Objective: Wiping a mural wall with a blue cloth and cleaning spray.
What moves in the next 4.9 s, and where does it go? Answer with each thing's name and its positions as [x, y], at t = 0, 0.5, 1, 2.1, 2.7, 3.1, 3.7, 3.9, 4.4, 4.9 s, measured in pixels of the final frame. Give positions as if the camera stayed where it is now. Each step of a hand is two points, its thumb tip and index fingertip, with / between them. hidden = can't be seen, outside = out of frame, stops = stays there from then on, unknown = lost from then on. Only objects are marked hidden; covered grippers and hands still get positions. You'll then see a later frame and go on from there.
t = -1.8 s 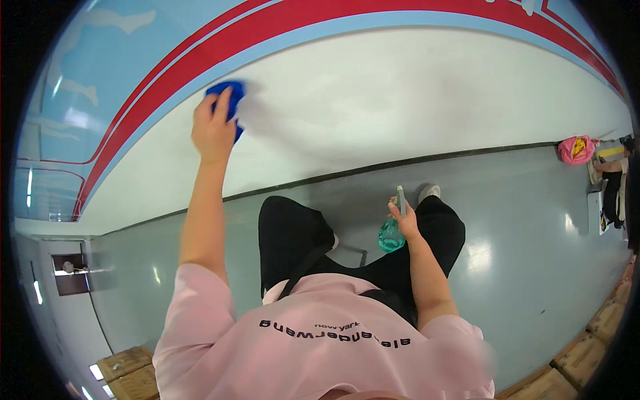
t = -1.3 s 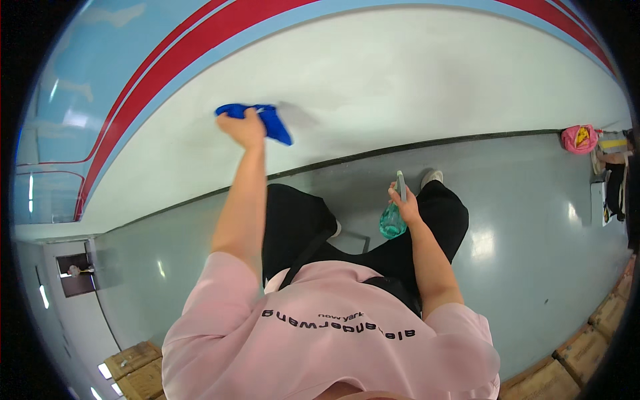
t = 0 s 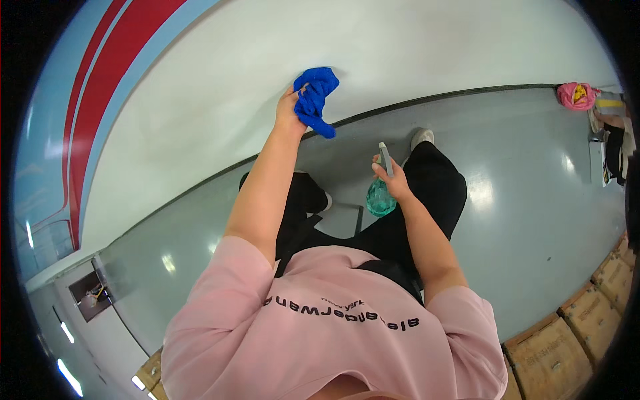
blue cleaning cloth: [315, 97] [302, 110] [259, 130] outside [336, 72] [444, 37] [343, 63] [338, 65] [398, 40] [366, 45]
left hand: [300, 89]/[305, 84] [286, 100]/[289, 99] [248, 119]/[248, 115] [470, 21]/[492, 14] [323, 84]/[340, 73] [434, 48]/[451, 41] [332, 77]/[336, 69] [331, 79]/[343, 69] [391, 58]/[395, 53] [360, 66]/[368, 57]

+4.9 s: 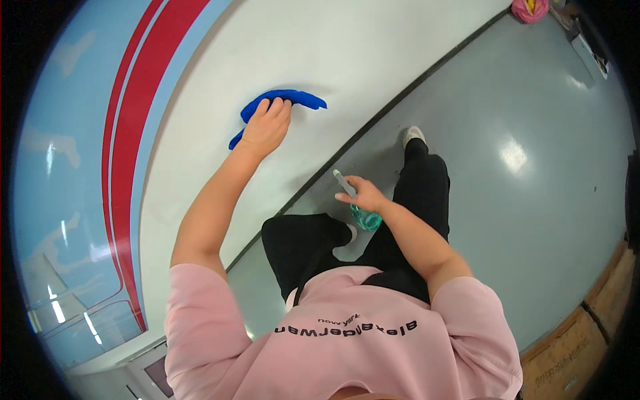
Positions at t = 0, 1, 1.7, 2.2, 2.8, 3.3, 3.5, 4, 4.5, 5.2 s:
blue cleaning cloth: [275, 100] [306, 44] outside [225, 100] [229, 220] [196, 179] [247, 174] [180, 168] [189, 136] [182, 141]
green spray bottle: [364, 215] [367, 210] [365, 213] [368, 207] [372, 200] [374, 197] [376, 197] [379, 199] [374, 203] [372, 200]
left hand: [279, 119]/[283, 108] [279, 71]/[293, 47] [344, 8]/outside [216, 128]/[216, 107] [214, 223]/[215, 220] [197, 174]/[177, 180] [235, 173]/[235, 163] [185, 155]/[161, 171] [215, 147]/[198, 131] [207, 154]/[190, 133]
right hand: [333, 196]/[340, 182] [335, 195]/[341, 180] [335, 196]/[342, 182] [339, 192]/[347, 178] [346, 187]/[350, 177] [349, 182]/[354, 171] [354, 180]/[357, 170] [355, 182]/[359, 172] [350, 186]/[353, 175] [347, 184]/[353, 174]

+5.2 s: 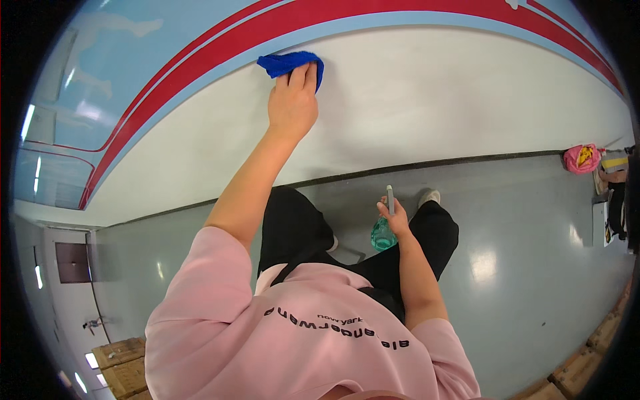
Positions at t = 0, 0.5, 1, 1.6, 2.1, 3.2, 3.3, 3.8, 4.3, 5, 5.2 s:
blue cleaning cloth: [293, 65] [291, 55] [280, 122] [314, 143] [297, 147] [324, 89] [325, 97] [317, 102] [312, 92] [320, 91] [332, 91]
left hand: [303, 95]/[309, 65] [299, 81]/[307, 53] [271, 132]/[273, 105] [297, 125]/[304, 121] [253, 110]/[270, 107] [312, 80]/[302, 52] [310, 89]/[302, 62] [303, 98]/[299, 70] [297, 89]/[302, 58] [307, 79]/[285, 51] [322, 76]/[302, 47]

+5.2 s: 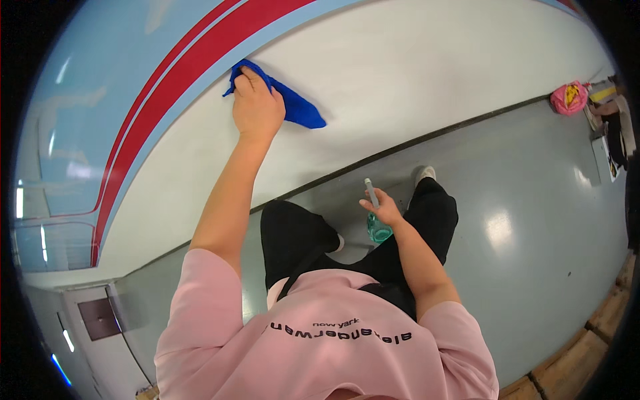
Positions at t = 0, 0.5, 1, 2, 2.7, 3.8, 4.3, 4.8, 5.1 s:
blue cleaning cloth: [283, 100] [380, 35] [433, 44] [418, 18] [431, 35] [446, 65] [363, 101] [212, 180] [253, 246]
green spray bottle: [378, 224] [374, 226] [369, 231] [372, 230] [371, 230] [369, 229] [372, 230] [407, 207] [385, 223]
left hand: [270, 88]/[242, 67] [373, 33]/[372, 3] [456, 48]/[458, 41] [436, 14]/outside [450, 43]/[460, 32] [459, 79]/[470, 67] [369, 106]/[381, 93] [205, 182]/[206, 168] [234, 247]/[233, 245]
right hand: [358, 202]/[367, 190] [353, 203]/[361, 192] [349, 204]/[356, 192] [350, 204]/[357, 191] [349, 205]/[355, 193] [347, 209]/[352, 197] [350, 207]/[357, 195] [408, 183]/[408, 167] [389, 199]/[384, 178]

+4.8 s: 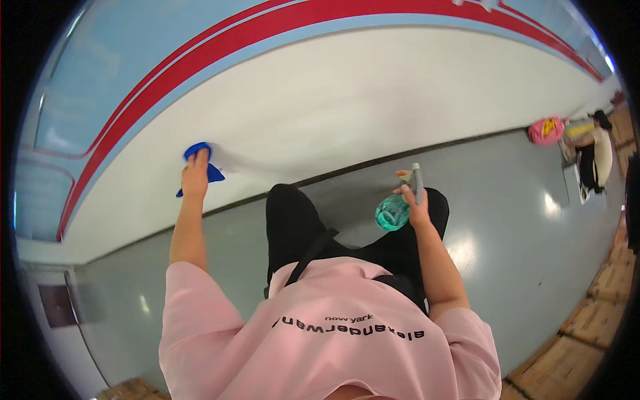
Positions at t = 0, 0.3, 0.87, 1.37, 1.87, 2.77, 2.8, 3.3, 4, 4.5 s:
blue cleaning cloth: [205, 164] [229, 240] [239, 225] [246, 218] [247, 195] [268, 197] [267, 197] [231, 184] [240, 105] [242, 107]
green spray bottle: [396, 208] [380, 217] [357, 226] [361, 220] [360, 222] [321, 231] [320, 230] [346, 202] [389, 209] [385, 213]
left hand: [198, 165]/[201, 151] [210, 239]/[209, 238] [229, 232]/[223, 230] [232, 222]/[228, 206] [249, 195]/[231, 177] [272, 207]/[259, 183] [271, 207]/[258, 183] [214, 172]/[202, 167] [242, 103]/[233, 91] [211, 90]/[196, 93]
right hand: [400, 186]/[399, 174] [388, 194]/[383, 178] [360, 204]/[346, 187] [365, 205]/[352, 184] [358, 207]/[349, 183] [282, 224]/[290, 209] [280, 224]/[289, 207] [331, 172]/[329, 166] [394, 182]/[389, 179] [388, 184]/[384, 182]

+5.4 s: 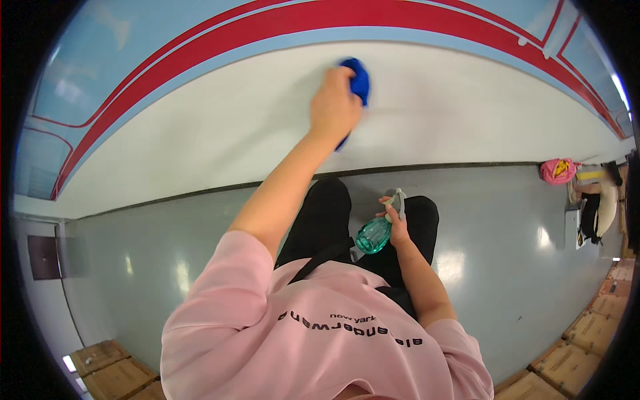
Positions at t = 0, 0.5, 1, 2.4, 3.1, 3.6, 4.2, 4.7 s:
blue cleaning cloth: [357, 88] [211, 137] [269, 117] [301, 131] [302, 133] [303, 125] [305, 123] [283, 145]
left hand: [348, 95]/[344, 74] [193, 127]/[173, 127] [261, 108]/[248, 101] [286, 108]/[275, 108] [289, 110]/[283, 113] [283, 107]/[278, 110] [286, 104]/[280, 110] [272, 129]/[266, 135]

